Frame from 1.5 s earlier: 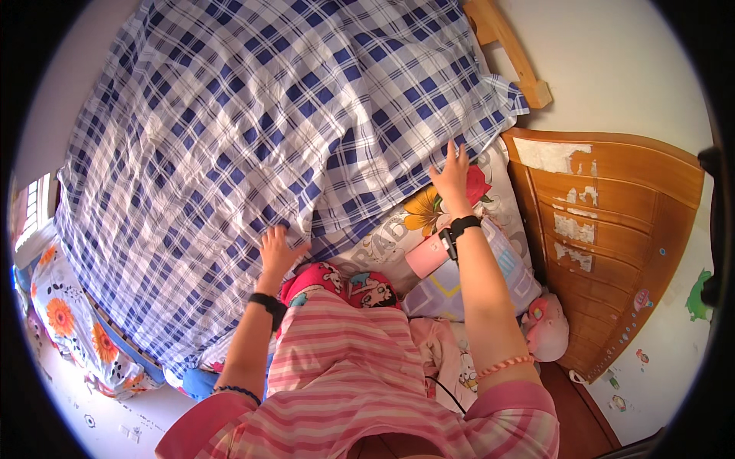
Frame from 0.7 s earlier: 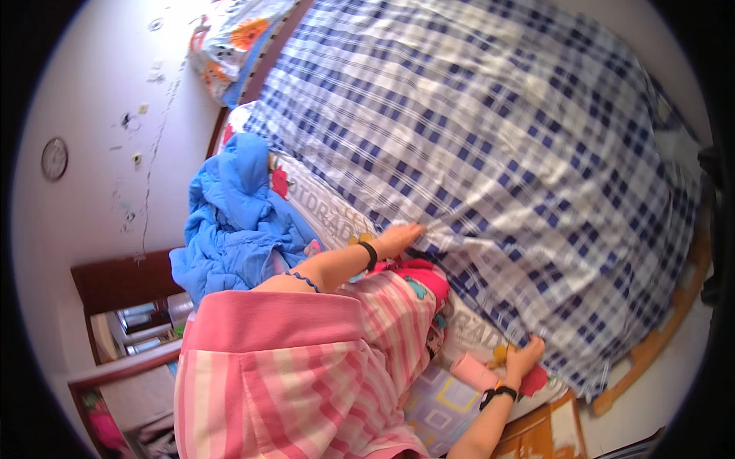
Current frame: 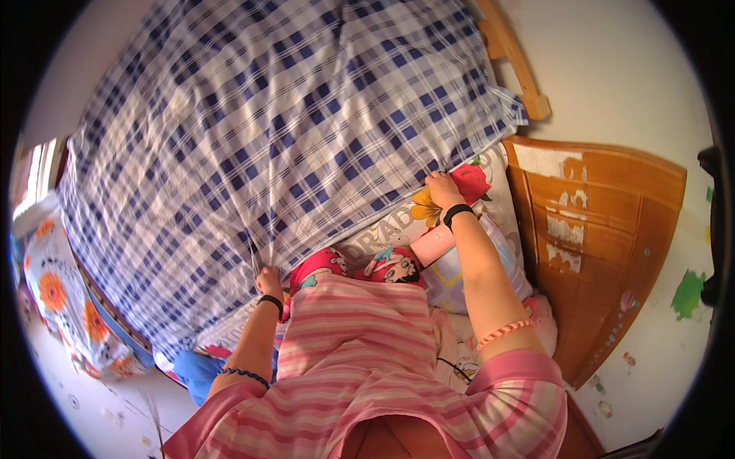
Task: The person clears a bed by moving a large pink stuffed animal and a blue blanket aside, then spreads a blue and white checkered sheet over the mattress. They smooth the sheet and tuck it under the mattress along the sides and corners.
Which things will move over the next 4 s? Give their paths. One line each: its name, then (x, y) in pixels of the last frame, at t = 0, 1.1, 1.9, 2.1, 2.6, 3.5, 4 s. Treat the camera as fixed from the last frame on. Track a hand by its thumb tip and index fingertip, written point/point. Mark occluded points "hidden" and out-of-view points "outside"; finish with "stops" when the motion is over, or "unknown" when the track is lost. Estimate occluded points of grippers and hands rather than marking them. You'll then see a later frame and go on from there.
blue and white checkered sheet: (281, 143) (285, 166) (312, 115) (307, 119) (305, 117) (277, 105) (281, 67)
left hand: (270, 281)/(270, 275) (314, 258)/(316, 249) (331, 219)/(318, 203) (321, 227)/(310, 218) (318, 209)/(311, 205) (336, 156)/(310, 128) (333, 160)/(306, 136)
right hand: (431, 185)/(428, 184) (449, 168)/(450, 170) (480, 94)/(489, 91) (488, 104)/(488, 111) (488, 103)/(485, 107) (399, 95)/(429, 86) (399, 97)/(428, 91)

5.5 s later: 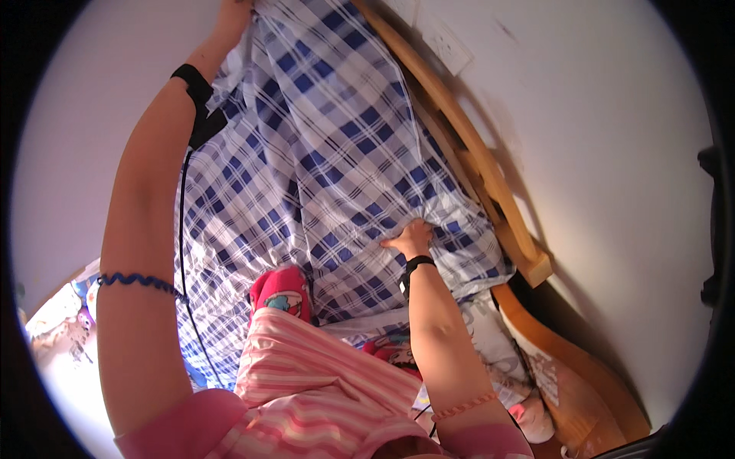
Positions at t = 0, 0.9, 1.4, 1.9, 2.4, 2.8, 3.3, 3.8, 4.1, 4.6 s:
blue and white checkered sheet: (304, 189) (326, 200) (331, 201) (328, 202) (294, 165) (289, 152) (297, 175) (286, 190) (294, 203) (300, 206)
left hand: outside (422, 131)/(435, 119) (436, 138)/(444, 131) (451, 168)/(431, 158) (449, 164)/(429, 155) (439, 185)/(435, 156) (404, 316)/(400, 292) (410, 297)/(409, 297) (415, 304)/(411, 290) (415, 301)/(411, 297)
right hand: (384, 244)/(421, 226) (466, 190)/(476, 192) (468, 206)/(473, 207) (469, 207)/(466, 209) (459, 234)/(476, 225) (464, 269)/(483, 254) (457, 261)/(471, 260) (467, 254)/(474, 255) (465, 258)/(488, 253) (453, 295)/(481, 281)

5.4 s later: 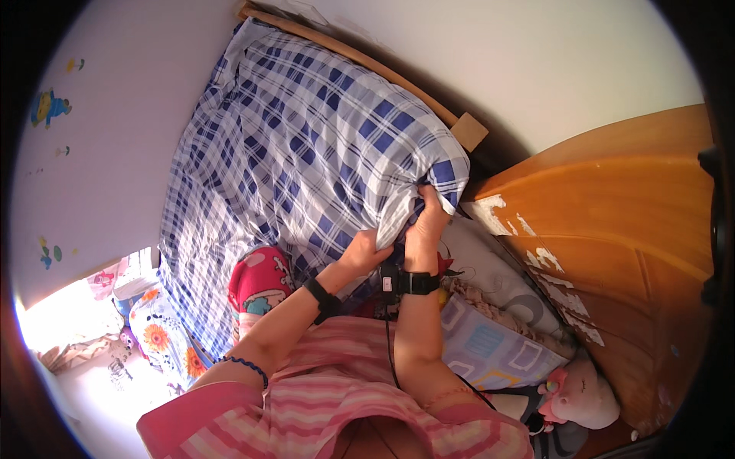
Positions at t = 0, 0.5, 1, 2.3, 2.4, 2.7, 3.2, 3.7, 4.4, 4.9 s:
blue and white checkered sheet: (281, 178) (281, 172) (263, 181) (242, 159) (241, 159) (223, 161) (203, 149) (213, 146) (222, 143) (213, 131)
left hand: (389, 247)/(383, 241) (405, 232)/(394, 225) (393, 270)/(397, 263) (243, 122)/(238, 110) (242, 122)/(237, 110) (241, 104)/(236, 106) (206, 82)/(194, 78) (183, 110)/(179, 107) (215, 81)/(206, 73) (214, 80)/(212, 79)
right hand: (424, 186)/(431, 178) (425, 180)/(436, 184) (395, 182)/(417, 171) (315, 129)/(348, 99) (315, 129)/(346, 98) (268, 87)/(275, 87) (224, 44)/(213, 42) (236, 45)/(227, 39) (234, 49)/(231, 45) (221, 41)/(225, 30)

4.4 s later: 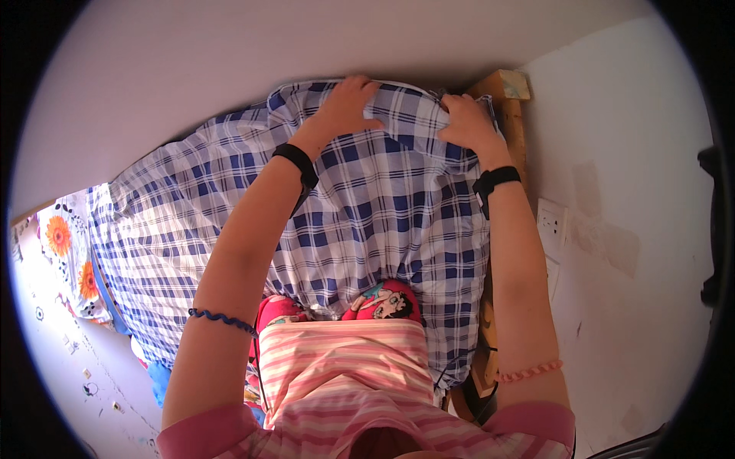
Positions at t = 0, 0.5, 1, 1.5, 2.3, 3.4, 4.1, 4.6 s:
blue and white checkered sheet: (316, 212) (327, 205) (319, 208) (320, 212) (325, 213) (330, 174) (284, 208) (284, 208)
left hand: (382, 125)/(379, 85) (384, 126)/(375, 102) (382, 138)/(372, 116) (389, 140)/(374, 118) (404, 132)/(379, 113) (440, 168)/(462, 152) (345, 237)/(361, 223) (352, 289)/(365, 271)
right hand: (449, 129)/(447, 106) (466, 127)/(484, 115) (454, 69)/(459, 74) (424, 92)/(427, 95) (440, 72)/(444, 77) (407, 261)/(439, 251) (404, 255)/(441, 245) (405, 252)/(441, 244)

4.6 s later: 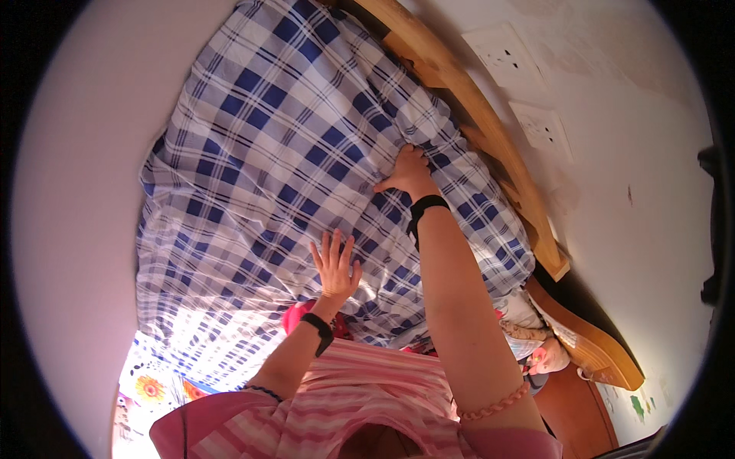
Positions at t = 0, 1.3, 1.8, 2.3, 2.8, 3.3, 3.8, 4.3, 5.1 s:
blue and white checkered sheet: (293, 195) (293, 195) (345, 327) (345, 330) (343, 328) (333, 321) (347, 325) (351, 338) (343, 336)
left hand: (354, 260)/(351, 238) (392, 298)/(364, 293) (407, 338)/(409, 335) (410, 340)/(410, 332) (414, 333)/(411, 323) (411, 327)/(405, 325) (413, 334)/(409, 331) (408, 343)/(403, 340) (409, 343)/(407, 338)
right hand: (378, 189)/(412, 151) (425, 275)/(420, 245) (502, 287)/(500, 286) (472, 288)/(474, 281) (461, 291)/(460, 280) (452, 264)/(452, 254) (503, 270)/(499, 266) (494, 278)/(489, 276) (490, 278)/(488, 273)

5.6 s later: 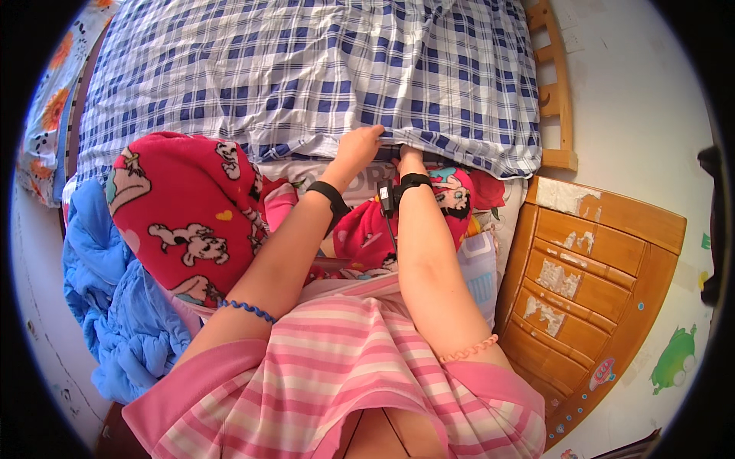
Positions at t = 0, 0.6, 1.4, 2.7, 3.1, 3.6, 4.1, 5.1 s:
blue and white checkered sheet: (310, 75) (307, 83) (329, 78) (393, 52) (388, 62) (405, 62) (417, 62) (434, 69)
blue plaid mattress: hidden hidden (429, 164) (485, 155) hidden hidden hidden hidden
left hand: (379, 143)/(379, 131) (379, 162)/(373, 158) (376, 140)/(370, 138) (456, 138)/(460, 131) (443, 188)/(448, 177) (458, 154)/(465, 140) (454, 154)/(457, 138) (453, 156)/(457, 139)
right hand: (394, 151)/(396, 154) (430, 143)/(429, 145) (477, 157)/(480, 153) (495, 164)/(495, 155) (506, 170)/(497, 150) (515, 168)/(513, 160) (562, 178)/(555, 174) (575, 175)/(559, 171)

